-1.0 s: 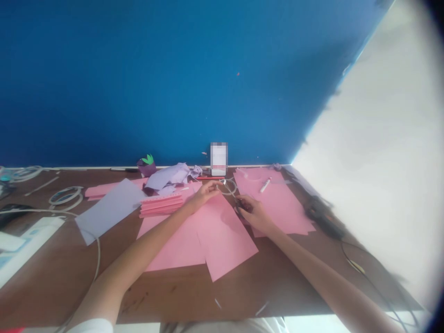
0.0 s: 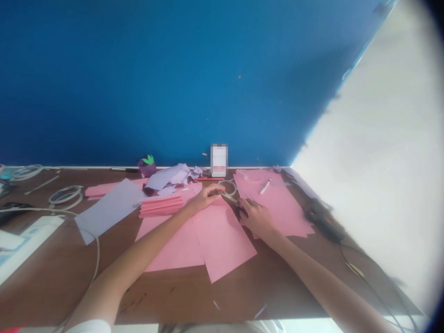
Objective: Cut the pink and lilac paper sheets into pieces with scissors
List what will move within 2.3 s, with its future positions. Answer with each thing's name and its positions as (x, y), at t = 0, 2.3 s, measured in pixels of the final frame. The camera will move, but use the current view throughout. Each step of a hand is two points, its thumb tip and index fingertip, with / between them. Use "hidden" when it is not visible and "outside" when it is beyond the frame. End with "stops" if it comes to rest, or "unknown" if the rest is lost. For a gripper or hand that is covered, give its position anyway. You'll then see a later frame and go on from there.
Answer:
pink paper sheet with white edge strip: (222, 238) (225, 228)
left hand: (221, 196)/(226, 191) (213, 188)/(198, 169)

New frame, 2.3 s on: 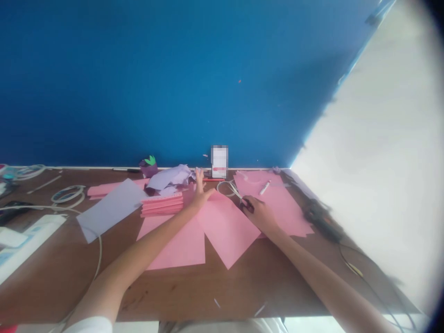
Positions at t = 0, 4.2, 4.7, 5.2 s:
pink paper sheet with white edge strip: (226, 228) hidden hidden (198, 243)

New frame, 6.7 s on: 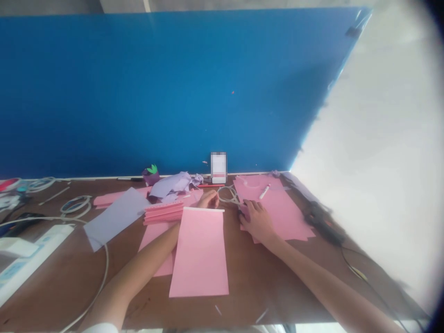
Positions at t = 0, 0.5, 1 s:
pink paper sheet with white edge strip: (201, 252) (204, 260) (205, 258)
left hand: (219, 193)/(221, 199) (227, 200)/(231, 196) (226, 196)/(230, 204)
right hand: (244, 214)/(243, 202) (243, 212)/(242, 211) (261, 203)/(256, 203)

